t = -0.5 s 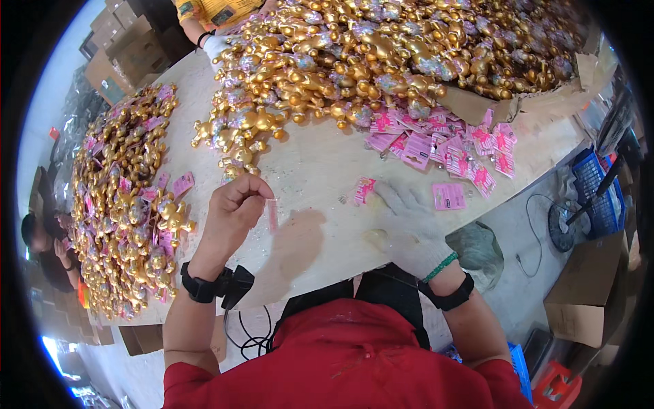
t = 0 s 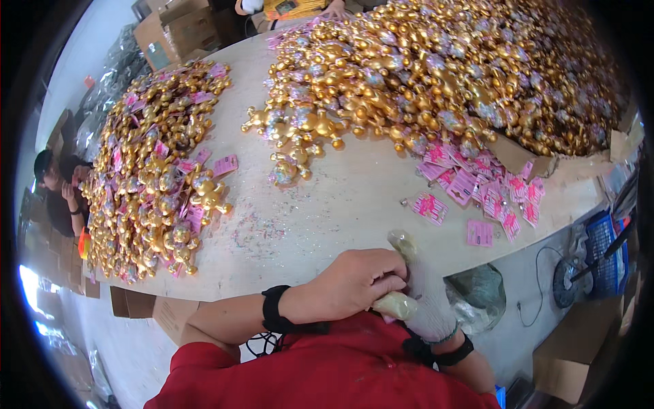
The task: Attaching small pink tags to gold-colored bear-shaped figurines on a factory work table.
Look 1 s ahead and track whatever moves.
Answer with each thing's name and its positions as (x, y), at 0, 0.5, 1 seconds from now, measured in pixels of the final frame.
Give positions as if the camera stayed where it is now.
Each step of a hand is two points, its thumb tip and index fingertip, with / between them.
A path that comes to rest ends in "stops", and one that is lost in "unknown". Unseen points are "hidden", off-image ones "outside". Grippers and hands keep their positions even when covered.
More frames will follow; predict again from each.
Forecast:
gold bear figurine: (288, 167) (288, 167) (302, 160)
left hand: (401, 287)/(399, 279) (379, 279)/(371, 273) (302, 164)/(295, 149)
right hand: (374, 303)/(391, 242) (368, 290)/(375, 274) (374, 282)/(375, 276)

